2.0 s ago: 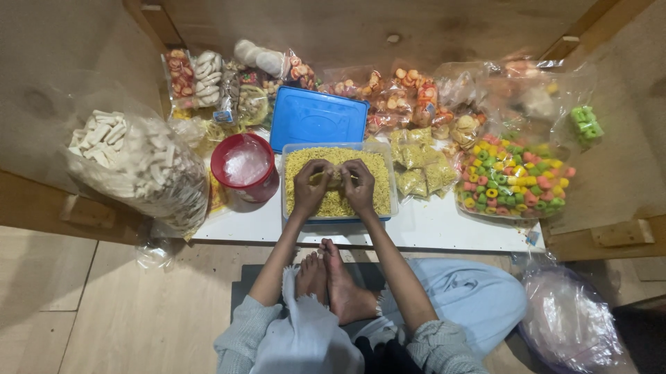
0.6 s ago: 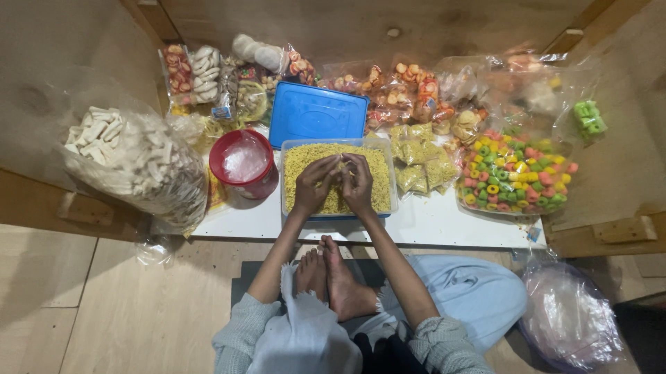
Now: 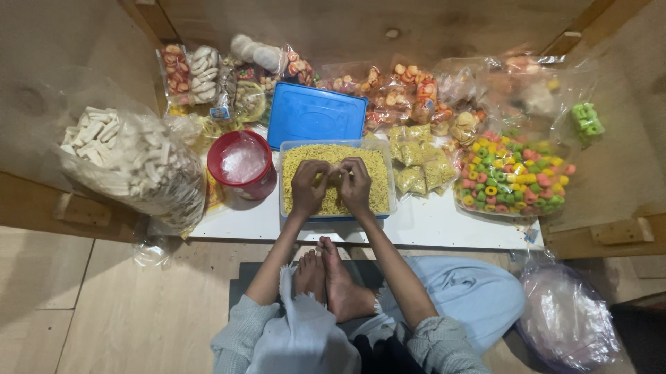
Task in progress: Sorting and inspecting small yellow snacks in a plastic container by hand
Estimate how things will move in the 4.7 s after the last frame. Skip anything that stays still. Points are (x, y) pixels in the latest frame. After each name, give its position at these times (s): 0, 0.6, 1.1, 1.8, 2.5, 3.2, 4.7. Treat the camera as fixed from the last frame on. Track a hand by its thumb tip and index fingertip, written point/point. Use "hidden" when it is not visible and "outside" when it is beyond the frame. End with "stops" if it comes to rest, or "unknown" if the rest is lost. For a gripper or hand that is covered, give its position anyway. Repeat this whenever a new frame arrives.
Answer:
small clear pouch of yellow snacks: (333, 176) (331, 176) (330, 173) (331, 172) (432, 156) (430, 156) hidden
small clear pouch of yellow snacks: hidden hidden hidden hidden hidden (249, 161) (330, 177)
left hand: (329, 172)/(330, 170) (330, 167)/(330, 167) (328, 165)/(327, 164) (323, 164)/(317, 164) (251, 165)/(247, 161) (250, 168)/(253, 158) (333, 185)/(337, 163)
right hand: (341, 165)/(338, 168) (335, 165)/(334, 166) (336, 162)/(336, 164) (339, 160)/(345, 163) (434, 142)/(435, 140) (401, 161)/(408, 152) (325, 179)/(329, 174)

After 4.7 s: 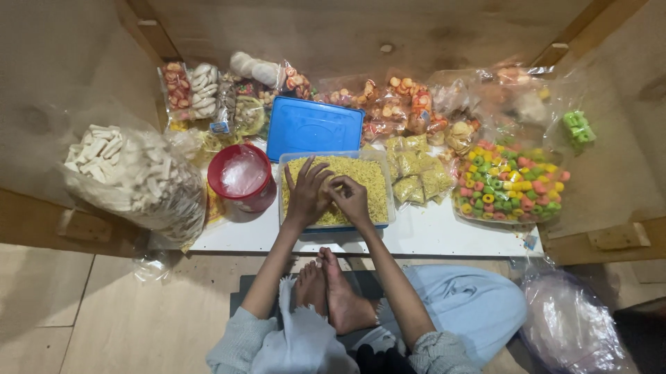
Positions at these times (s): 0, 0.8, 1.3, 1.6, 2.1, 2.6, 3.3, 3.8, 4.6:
clear plastic spoon: hidden hidden hidden hidden (370, 160) (382, 161) (361, 175) stops
left hand: (331, 194)/(334, 173) (328, 198)/(332, 170) (335, 189)/(321, 168) (335, 191)/(321, 169) (338, 193)/(321, 171) (336, 191)/(322, 168) (335, 194)/(320, 166) stops
right hand: (323, 189)/(327, 183) (324, 192)/(328, 180) (358, 175)/(361, 171) (349, 176)/(351, 165) (370, 160)/(369, 151) (384, 163)/(389, 152) (371, 167)/(368, 165) (369, 171)/(368, 167) (375, 164)/(373, 162)

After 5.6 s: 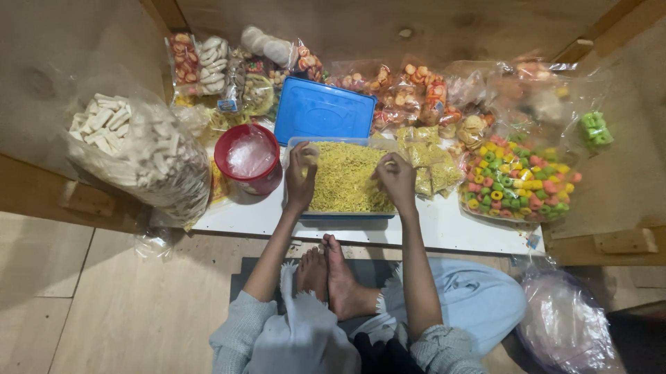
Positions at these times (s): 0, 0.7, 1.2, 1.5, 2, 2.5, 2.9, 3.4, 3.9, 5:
small clear pouch of yellow snacks: (310, 164) (311, 164) (311, 166) (313, 165) (314, 165) (320, 169) (323, 168) (306, 163) (306, 161) (316, 165)
clear plastic spoon: (373, 177) (375, 169) (361, 169) (362, 167) (363, 167) (363, 158) (346, 160) (380, 156) (379, 159) (371, 165)
left hand: (316, 160)/(307, 141) (321, 161)/(309, 143) (330, 166)/(315, 146) (330, 166)/(316, 147) (332, 168)/(317, 147) (340, 175)/(325, 152) (340, 177)/(326, 153) (320, 163)/(301, 155) (323, 168)/(296, 152) (330, 173)/(310, 144)
right hand: (375, 165)/(376, 165) (391, 157)/(387, 154) (375, 164)/(373, 160) (379, 161)/(379, 159) (380, 161)/(379, 160) (383, 150)/(380, 148) (357, 154)/(355, 155) (398, 153)/(393, 151) (391, 157)/(386, 155) (389, 159)/(383, 159)

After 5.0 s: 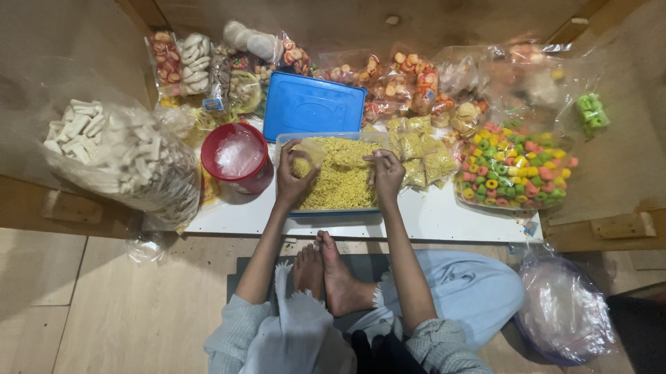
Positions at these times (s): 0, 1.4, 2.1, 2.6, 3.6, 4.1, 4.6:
small clear pouch of yellow snacks: (304, 162) (314, 167) (298, 164) (300, 160) (304, 166) (317, 170) (312, 164)
left hand: (319, 169)/(297, 141) (330, 174)/(319, 152) (313, 159)/(300, 151) (316, 162)/(303, 146) (322, 166)/(312, 146) (334, 182)/(325, 153) (319, 171)/(313, 145)
right hand: (379, 153)/(373, 152) (366, 158)/(362, 155) (371, 153)/(364, 153) (368, 159)/(360, 159) (373, 155)/(367, 155) (374, 153)/(367, 151) (388, 152)/(380, 146)

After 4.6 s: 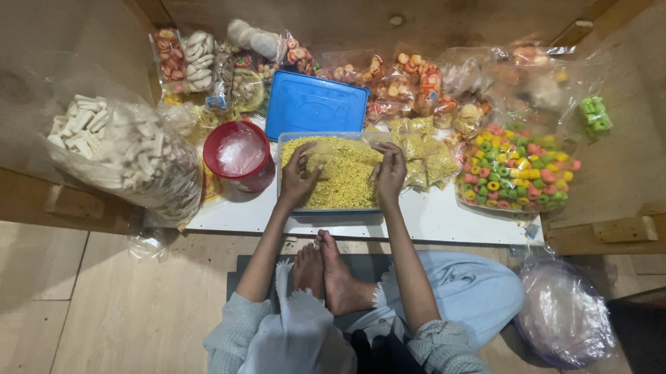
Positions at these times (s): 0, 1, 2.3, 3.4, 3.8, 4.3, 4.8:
small clear pouch of yellow snacks: (314, 162) (303, 159) (303, 158) (300, 159) (301, 161) (304, 163) (311, 167)
clear plastic spoon: (367, 151) (351, 169) (351, 165) (359, 158) (352, 160) (356, 159) (363, 147)
left hand: (322, 169)/(315, 143) (322, 160)/(307, 144) (324, 160)/(309, 142) (318, 156)/(301, 141) (320, 159)/(307, 147) (323, 162)/(310, 143) (329, 169)/(318, 156)
right hand: (391, 152)/(383, 145) (345, 171)/(349, 166) (350, 163)/(353, 164) (372, 153)/(364, 152) (364, 153)/(358, 154) (373, 152)/(367, 150) (382, 139)/(374, 138)

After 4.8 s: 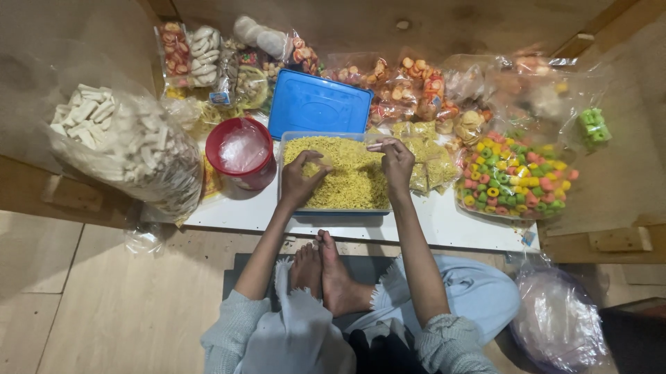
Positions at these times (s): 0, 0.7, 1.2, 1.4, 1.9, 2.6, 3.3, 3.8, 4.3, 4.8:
small clear pouch of yellow snacks: (313, 167) (308, 161) (306, 156) (306, 155) (307, 152) (310, 162) (318, 167) (312, 161) (301, 157) (298, 159)
clear plastic spoon: (366, 150) (372, 140) (358, 160) (356, 164) (357, 162) (370, 158) (360, 150) (364, 141) (343, 180) (374, 169)
left hand: (331, 170)/(320, 157) (321, 163)/(308, 142) (315, 160)/(308, 142) (321, 163)/(305, 149) (309, 157)/(305, 145) (326, 163)/(317, 144) (334, 175)/(325, 149) (320, 166)/(317, 142) (313, 160)/(304, 139) (312, 156)/(307, 148)
right hand: (385, 142)/(378, 141) (387, 136)/(380, 133) (374, 150)/(368, 151) (369, 154)/(363, 155) (372, 159)/(365, 156) (391, 154)/(383, 150) (374, 140)/(367, 138) (385, 137)/(376, 133) (346, 171)/(344, 174) (384, 163)/(379, 165)

